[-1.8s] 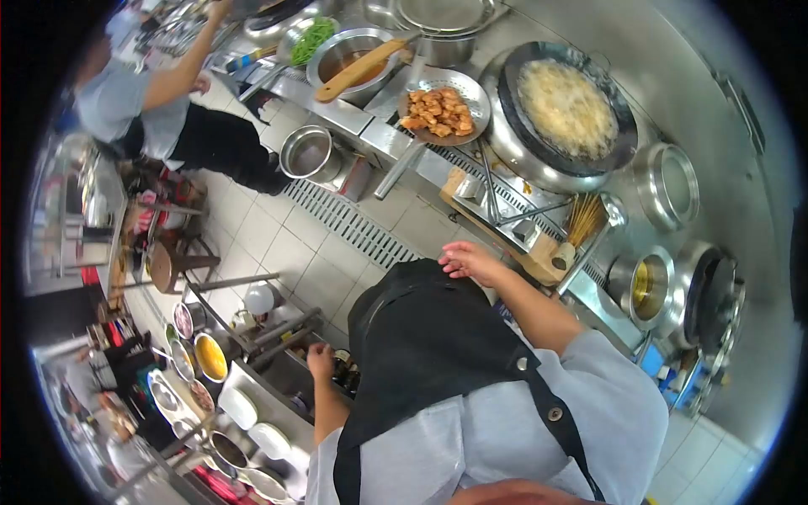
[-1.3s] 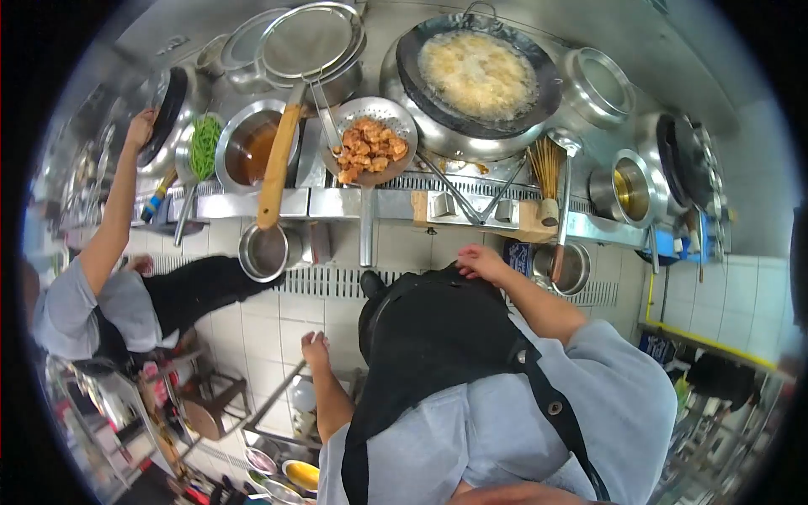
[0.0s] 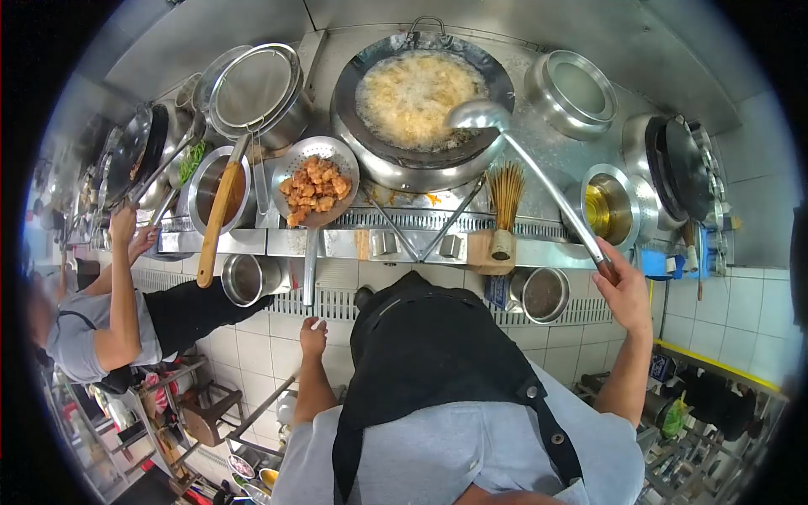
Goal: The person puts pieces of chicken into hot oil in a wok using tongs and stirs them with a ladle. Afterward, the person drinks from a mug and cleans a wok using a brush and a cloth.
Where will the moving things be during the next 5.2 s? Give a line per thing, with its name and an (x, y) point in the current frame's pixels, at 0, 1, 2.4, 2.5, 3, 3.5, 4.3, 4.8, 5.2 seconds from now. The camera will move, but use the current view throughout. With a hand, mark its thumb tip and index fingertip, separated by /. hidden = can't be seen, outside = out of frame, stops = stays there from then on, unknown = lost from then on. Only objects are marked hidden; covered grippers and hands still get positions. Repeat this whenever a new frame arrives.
long steel ladle with wooden grip: (537, 170) (498, 153) (456, 105) (453, 105) (448, 137) (389, 136) (502, 117) (524, 215) (516, 222)
left hand: (321, 323)/(315, 319) (299, 337)/(296, 335) (306, 348)/(302, 346) (301, 349)/(298, 346) (282, 331)/(280, 329) (290, 336)/(288, 334) (289, 340)/(289, 343) (313, 271)/(310, 267) (310, 275)/(310, 276)
right hand: (594, 277)/(597, 242) (507, 252)/(523, 223) (473, 173)/(486, 147) (465, 175)/(481, 148) (458, 240)/(479, 206) (492, 208)/(461, 177) (510, 200)/(522, 172) (506, 283)/(525, 262) (495, 285)/(515, 269)

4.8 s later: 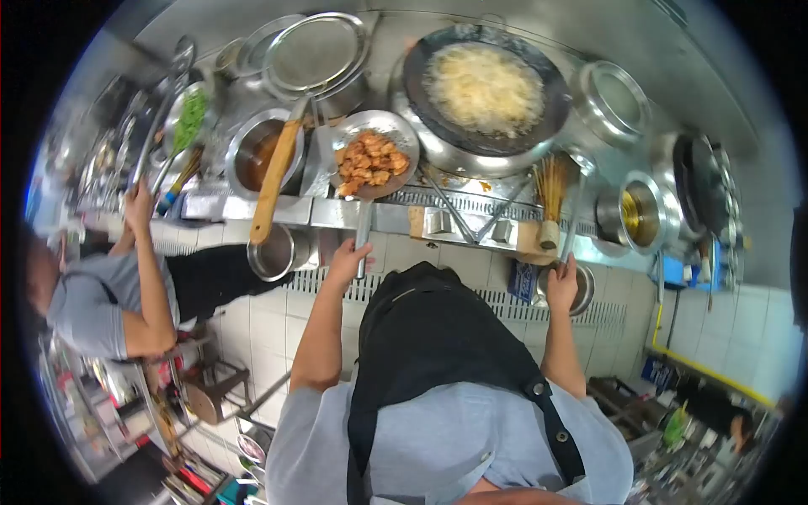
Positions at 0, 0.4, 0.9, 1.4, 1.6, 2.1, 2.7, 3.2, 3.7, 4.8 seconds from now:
long steel ladle with wooden grip: (574, 208) (566, 215) (575, 133) (525, 99) (527, 108) (554, 113) (539, 111) (527, 106) (554, 136) (555, 113)
perforated steel skimmer: (371, 158) (373, 159) (377, 162) (373, 161) (375, 160) (374, 159) (376, 161) (403, 157) (440, 65) (413, 21)
pile of browned chicken pieces: (370, 162) (373, 164) (376, 167) (370, 166) (369, 166) (370, 166) (372, 168) (396, 165) (424, 74) (479, 59)
left hand: (365, 243)/(359, 240) (364, 247)/(363, 248) (357, 253)/(355, 252) (363, 251)/(361, 247) (367, 249)/(366, 245) (368, 248)/(368, 245) (368, 259)/(367, 255) (383, 281)/(381, 273) (411, 171)/(406, 167) (391, 118)/(369, 103)
right hand: (551, 271)/(569, 253) (540, 272)/(558, 260) (555, 220)/(568, 201) (546, 167)/(551, 143) (561, 181)/(562, 150) (563, 191)/(570, 169) (555, 190)/(565, 163) (549, 180)/(554, 152) (562, 218)/(570, 191) (559, 195)/(566, 166)

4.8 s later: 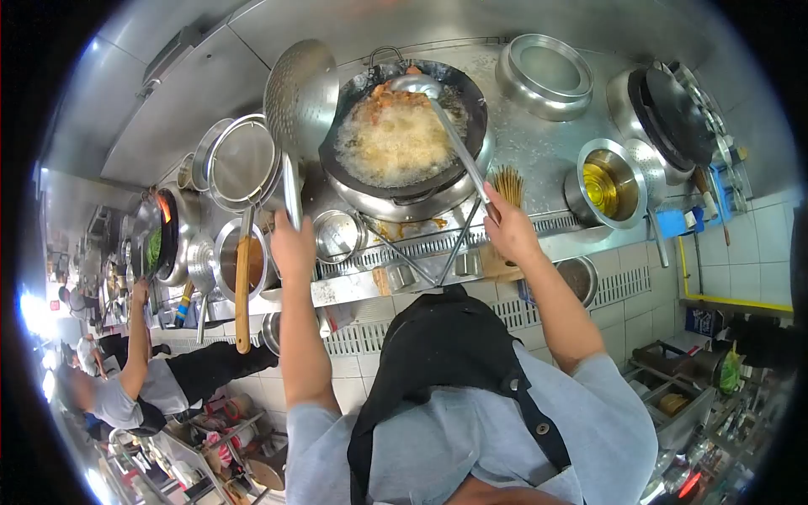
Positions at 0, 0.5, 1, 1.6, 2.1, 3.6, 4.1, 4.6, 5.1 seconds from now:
long steel ladle with wooden grip: (454, 136) (446, 119) (443, 125) (445, 123) (420, 124) (423, 113) (431, 131) (527, 171) (521, 197)
perforated steel skimmer: (300, 104) (323, 230) (326, 250) (320, 238) stops
left hand: (303, 218)/(283, 210) (339, 343)/(325, 335) (342, 333)/(342, 335) (335, 363)/(337, 362) (372, 396)/(368, 394) (415, 206)/(411, 203) (421, 205)/(418, 200) (421, 202)/(419, 199) (424, 199)/(420, 193)
right hand: (489, 220)/(488, 186) (468, 198)/(466, 162) (454, 214)/(455, 177) (450, 217)/(453, 183) (463, 192)/(458, 161) (451, 197)/(450, 163) (472, 209)/(471, 176) (533, 253)/(548, 224) (543, 270)/(553, 252)

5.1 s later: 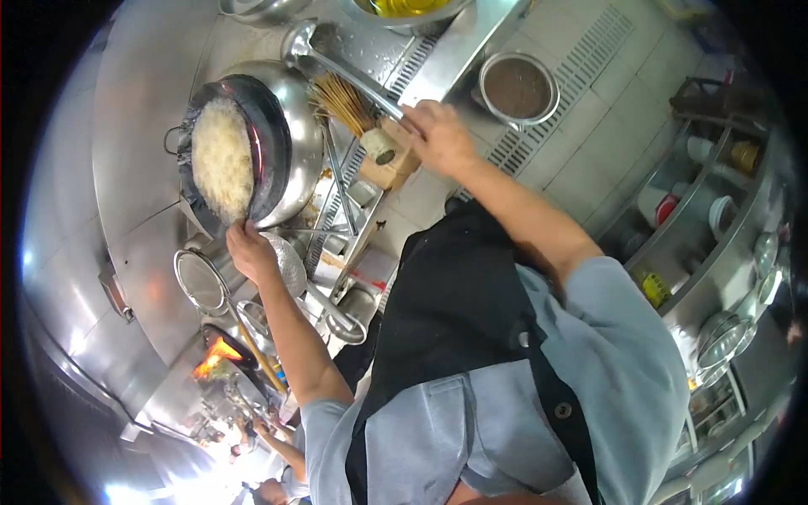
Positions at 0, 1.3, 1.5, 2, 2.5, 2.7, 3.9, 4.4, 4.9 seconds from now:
long steel ladle with wooden grip: (353, 78) (368, 90) stops
left hand: (247, 221)/(241, 221) (251, 224)/(248, 223) (252, 222)/(247, 222) (251, 223)/(247, 223) (251, 224)/(247, 224) (251, 224)/(247, 224) (289, 212)/(279, 209) (552, 276)/(577, 252) unknown
right hand: (416, 135)/(406, 108) (400, 180)/(400, 163) (399, 180)/(400, 163) (399, 180)/(400, 165) (398, 181)/(401, 166) (397, 182)/(401, 167) (497, 197)/(503, 201) (565, 259)/(570, 240) unknown

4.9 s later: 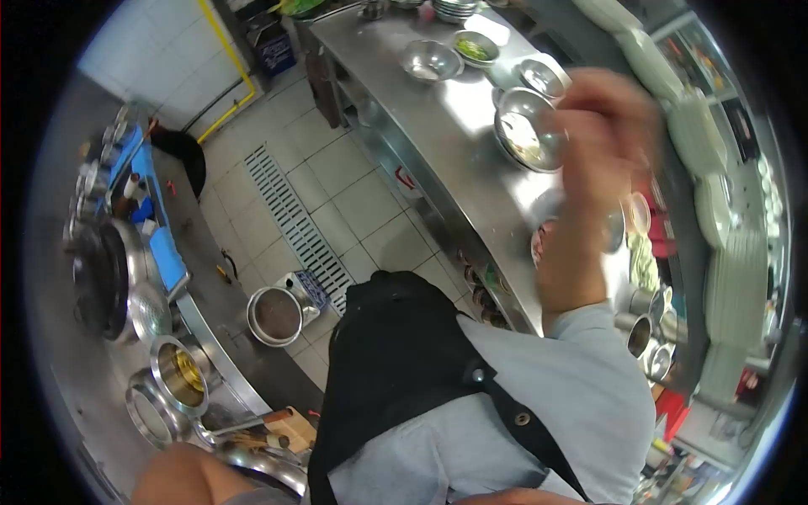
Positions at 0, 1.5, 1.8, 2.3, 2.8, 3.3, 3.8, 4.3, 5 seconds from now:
glass mug of dark drink: (371, 10) (371, 10) (371, 10) outside outside hidden outside hidden hidden
right hand: (547, 112)/(547, 91) (350, 5)/(351, 11) (357, 5)/(349, 13) outside unknown

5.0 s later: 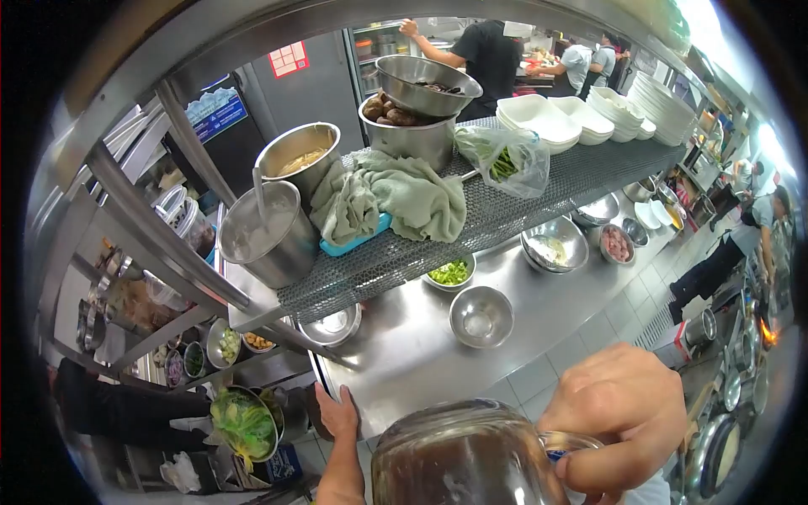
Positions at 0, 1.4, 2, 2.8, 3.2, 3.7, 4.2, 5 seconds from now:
glass mug of dark drink: (461, 460) (363, 370) hidden hidden hidden hidden hidden hidden
left hand: (340, 388)/(312, 384) (360, 412)/(349, 394) outside (609, 474)/(605, 475) (577, 391)/(572, 382) (557, 361)/(548, 353) (609, 340)/(604, 338) (648, 345)/(638, 343)
right hand: (550, 501)/(559, 465) (426, 426)/(434, 416) outside outside (633, 440)/(629, 438) (660, 424)/(653, 425) stops

